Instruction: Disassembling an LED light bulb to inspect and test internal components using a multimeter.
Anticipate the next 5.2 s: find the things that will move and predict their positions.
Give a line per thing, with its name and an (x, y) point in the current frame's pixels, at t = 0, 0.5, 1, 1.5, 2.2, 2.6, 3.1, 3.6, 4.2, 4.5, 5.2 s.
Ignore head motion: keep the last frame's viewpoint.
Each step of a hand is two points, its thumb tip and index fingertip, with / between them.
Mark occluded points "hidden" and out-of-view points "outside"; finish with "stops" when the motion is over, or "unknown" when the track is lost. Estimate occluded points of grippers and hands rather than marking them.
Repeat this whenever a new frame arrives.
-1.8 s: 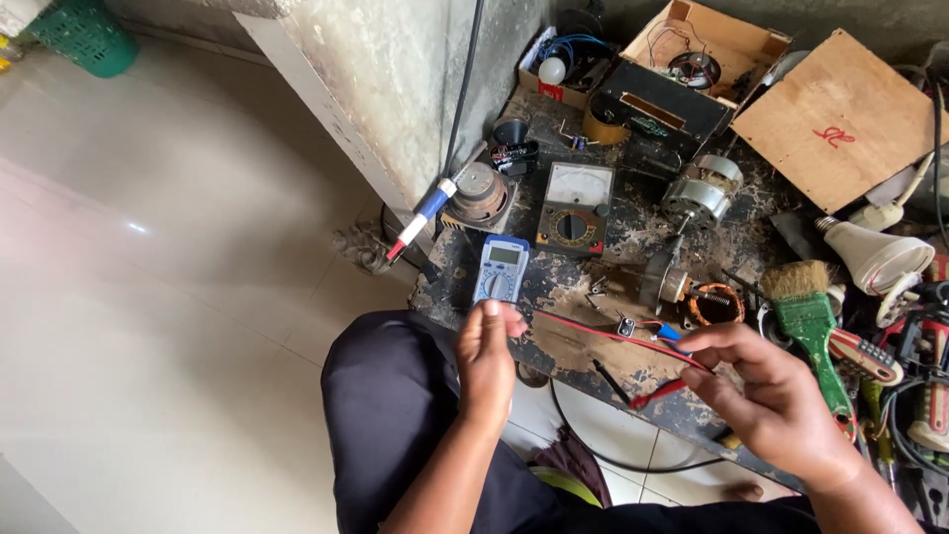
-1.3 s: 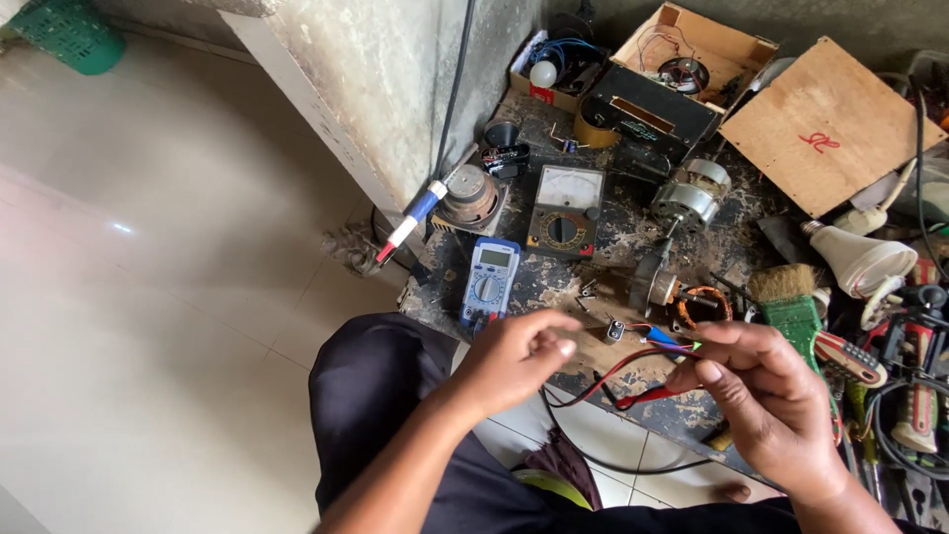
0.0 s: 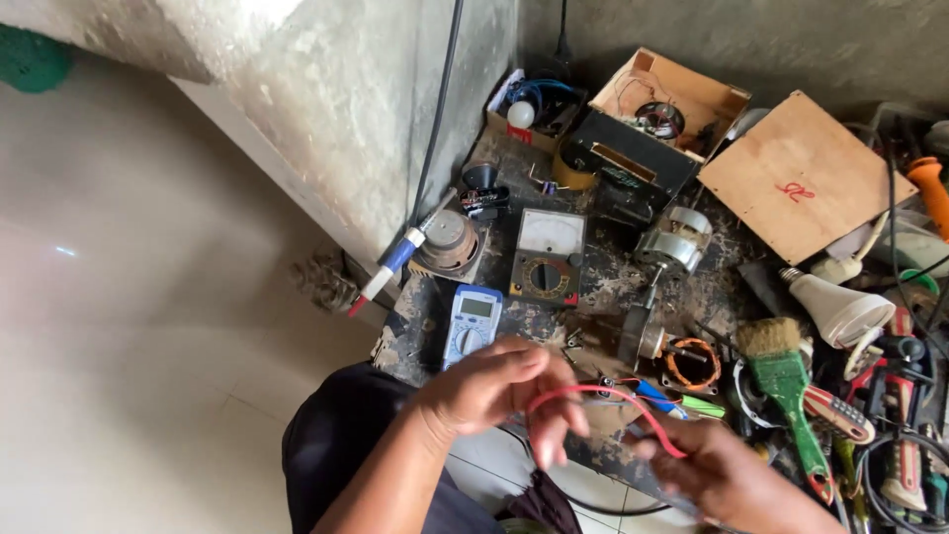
red test probe with lead: (660, 433) (657, 490) (667, 450) (643, 419) (635, 390) (624, 385) (623, 408) (635, 416) (653, 429) (655, 439) (653, 438)
black test probe with lead: hidden hidden hidden (472, 321) (586, 379) (576, 375) (579, 374) (602, 455) (625, 461) (632, 467) (635, 467)
left hand: (544, 358)/(573, 413) (650, 467)/(639, 481) (536, 365)/(538, 371) (471, 339)/(459, 337) (578, 398)/(600, 371) (589, 381)/(598, 378) (604, 378)/(603, 382) (627, 414)/(623, 420) (492, 346)/(481, 346) (464, 348)/(458, 339) (466, 351)/(468, 351)
right hand: (651, 461)/(629, 462) (639, 470)/(635, 440) (640, 421)/(634, 402) (649, 416)/(643, 405) (660, 423)/(664, 419) (647, 414)/(649, 406) (609, 507)/(610, 375) (623, 431)/(612, 400) (636, 444)/(626, 420) stops

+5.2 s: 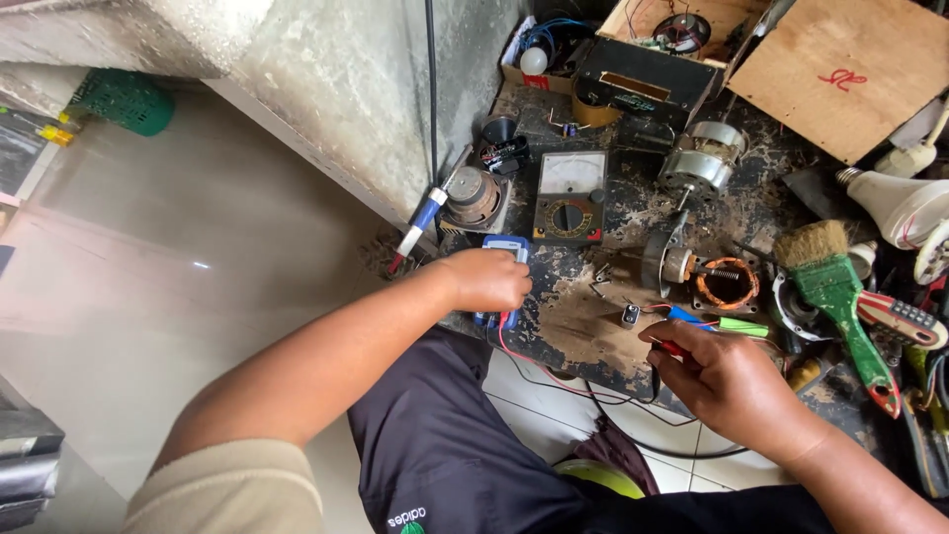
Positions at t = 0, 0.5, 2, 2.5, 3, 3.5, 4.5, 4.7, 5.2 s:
blue digital multimeter: (501, 279) (491, 276) (490, 277) (490, 277) (490, 277) (490, 277) (494, 269) (496, 269) (573, 270)
red test probe with lead: (672, 349) (667, 349) (672, 338) (684, 310) (691, 307) (688, 306) (715, 293) (736, 274) (780, 263)
black test probe with lead: (654, 377) (659, 377) (629, 365) (650, 320) (657, 316) (657, 315) (673, 315) (696, 296) (671, 333)
left hand: (501, 294)/(502, 294) (490, 254)/(483, 240) (615, 333)/(611, 335) (643, 330)/(647, 323) (646, 323)/(650, 310) (644, 324)/(648, 311) (522, 283)/(478, 252) (519, 288)/(479, 254) (563, 269)/(589, 247)
right hand: (654, 362)/(645, 341) (658, 363)/(647, 342) (643, 349)/(634, 331) (683, 325)/(667, 300) (693, 323)/(678, 297) (689, 322)/(675, 298) (712, 313)/(700, 292) (741, 287)/(726, 266) (773, 272)/(763, 258)

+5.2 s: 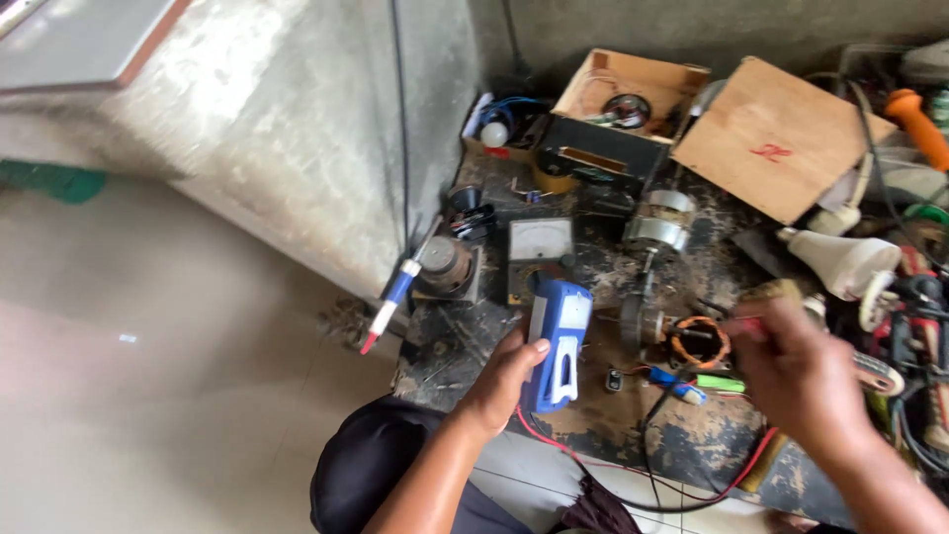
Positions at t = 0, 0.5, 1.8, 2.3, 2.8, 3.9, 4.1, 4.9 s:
blue digital multimeter: (556, 346) (614, 364) (566, 343) (557, 343) (553, 345) (530, 348) stops
red test probe with lead: (746, 323) (684, 342) (729, 353) stops
yellow-green screwdriver: hidden hidden outside outside outside (725, 433) (695, 441) (649, 373)
grey multimeter battery cover: (574, 311) (629, 340) (567, 308) (556, 304) (554, 308) (536, 328) stops
left hand: (546, 345)/(567, 318) (609, 363)/(620, 345) (548, 325)/(557, 316) (539, 323)/(545, 317) (535, 325)/(543, 319) (619, 367)/(631, 350) (662, 376)/(659, 376) (622, 328)/(626, 338)
right hand: (742, 334)/(731, 321) (676, 348)/(667, 337) outside/(920, 425) outside outside (713, 364)/(709, 360) (662, 377)/(662, 380) (633, 374)/(623, 388)

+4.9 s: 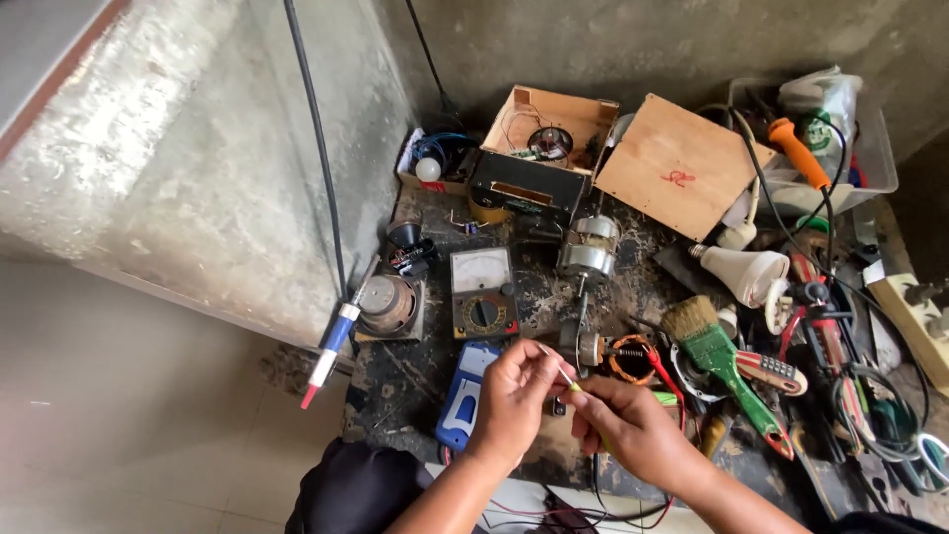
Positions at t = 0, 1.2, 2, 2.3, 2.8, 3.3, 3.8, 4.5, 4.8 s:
blue digital multimeter: (469, 395) (469, 395) (469, 395) (469, 395) (469, 395) (470, 395) (489, 400) (496, 392) (496, 391)
yellow-green screwdriver: (584, 400) (589, 394) (574, 417) (572, 423) (572, 429) (579, 410) (584, 402) stops
grey multimeter battery cover: (477, 362) (477, 362) (477, 362) (477, 362) (477, 362) (481, 364) (505, 371) (511, 371) (513, 373)
left hand: (558, 357)/(562, 366) (551, 386)/(562, 378) (524, 412)/(560, 380) (530, 417)/(534, 412) (528, 419)/(518, 436) (500, 382)/(458, 363) (511, 372)/(483, 356) (515, 373)/(492, 353) (515, 376)/(492, 354)
right hand: (574, 399)/(566, 413) (588, 413)/(576, 373) (571, 433)/(577, 405) (569, 437)/(572, 410) (571, 444)/(572, 416) (578, 422)/(578, 399) (582, 412)/(583, 389) (587, 404)/(588, 385) (587, 404)/(589, 387)

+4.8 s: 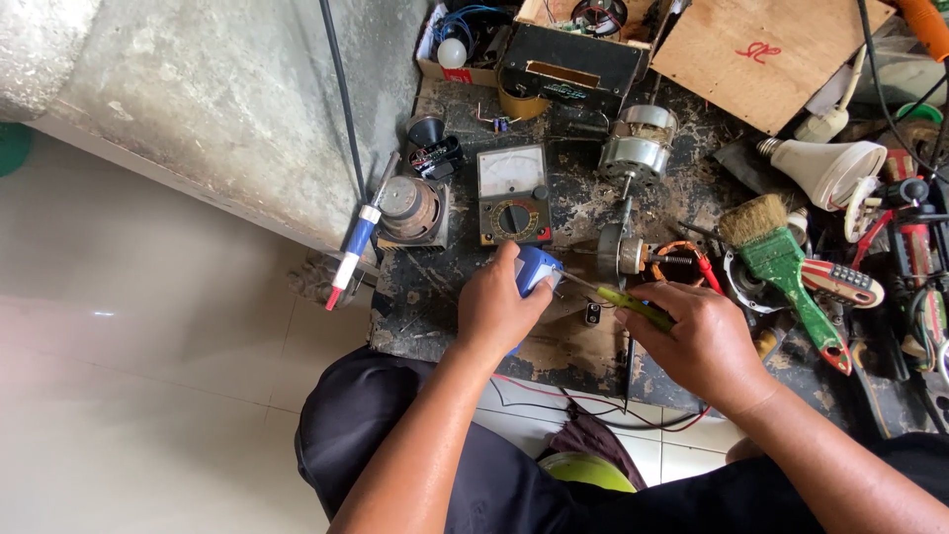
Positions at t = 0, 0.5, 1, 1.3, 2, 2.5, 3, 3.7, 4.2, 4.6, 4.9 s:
blue digital multimeter: (531, 289) (534, 285) (535, 281) (534, 283) (547, 291) (540, 285) (524, 308) (511, 320) stops
yellow-green screwdriver: (633, 304) (632, 309) (622, 302) (622, 302) (620, 303) (657, 293) (652, 308) (632, 321) (645, 309) (652, 310) (655, 307)
grey multimeter battery cover: (546, 277) hidden hidden hidden hidden hidden hidden hidden (512, 284) stops
left hand: (547, 282)/(522, 261) (549, 292)/(526, 266) (550, 289)/(522, 272) (551, 287)/(521, 272) (561, 295)/(537, 279) (556, 288)/(527, 271) (533, 287)/(523, 263) (513, 271)/(514, 268) (500, 265)/(499, 268) stops
right hand: (626, 312)/(629, 293) (629, 322)/(631, 307) (632, 316)/(632, 309) (626, 319)/(629, 292) (647, 308)/(639, 315) (649, 310)/(659, 298) (653, 328)/(646, 296) (623, 332)/(622, 309) (648, 324)/(641, 298) (653, 325)/(647, 299) (657, 324)/(651, 296)

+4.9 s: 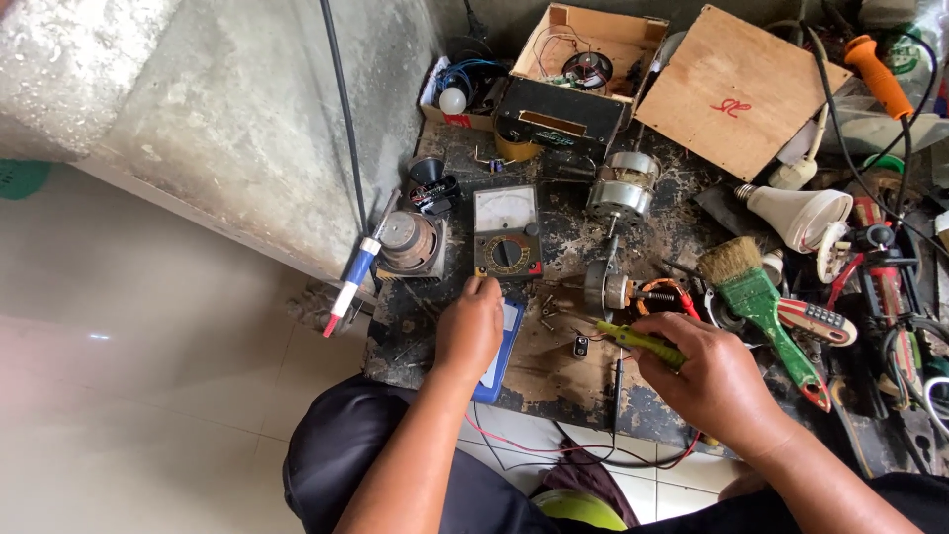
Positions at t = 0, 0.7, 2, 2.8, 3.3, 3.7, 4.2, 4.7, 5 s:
blue digital multimeter: (498, 349) (496, 352) (493, 354) (491, 353) (483, 336) (493, 351) (495, 341) (497, 349) (496, 350)
yellow-green screwdriver: (638, 341) (642, 340) (711, 299) (693, 286) (688, 285) (680, 274) (707, 301) stops
grey multimeter battery cover: (509, 316) (511, 311) (504, 321) (492, 301) (558, 359) (548, 351) stops
left hand: (496, 302)/(495, 303) (516, 302)/(509, 295) (515, 335)/(495, 307) (497, 301)/(495, 296) (556, 361)/(556, 360) (500, 315)/(483, 314) (514, 330)/(473, 311) (504, 331)/(481, 312) (496, 319)/(489, 300)
right hand: (640, 358)/(634, 331) (643, 355)/(639, 326) (710, 316)/(709, 290) (702, 302)/(706, 274) (698, 303)/(698, 275) (679, 301)/(672, 280) (612, 347)/(602, 336) (590, 365)/(586, 331) (586, 363)/(587, 339)

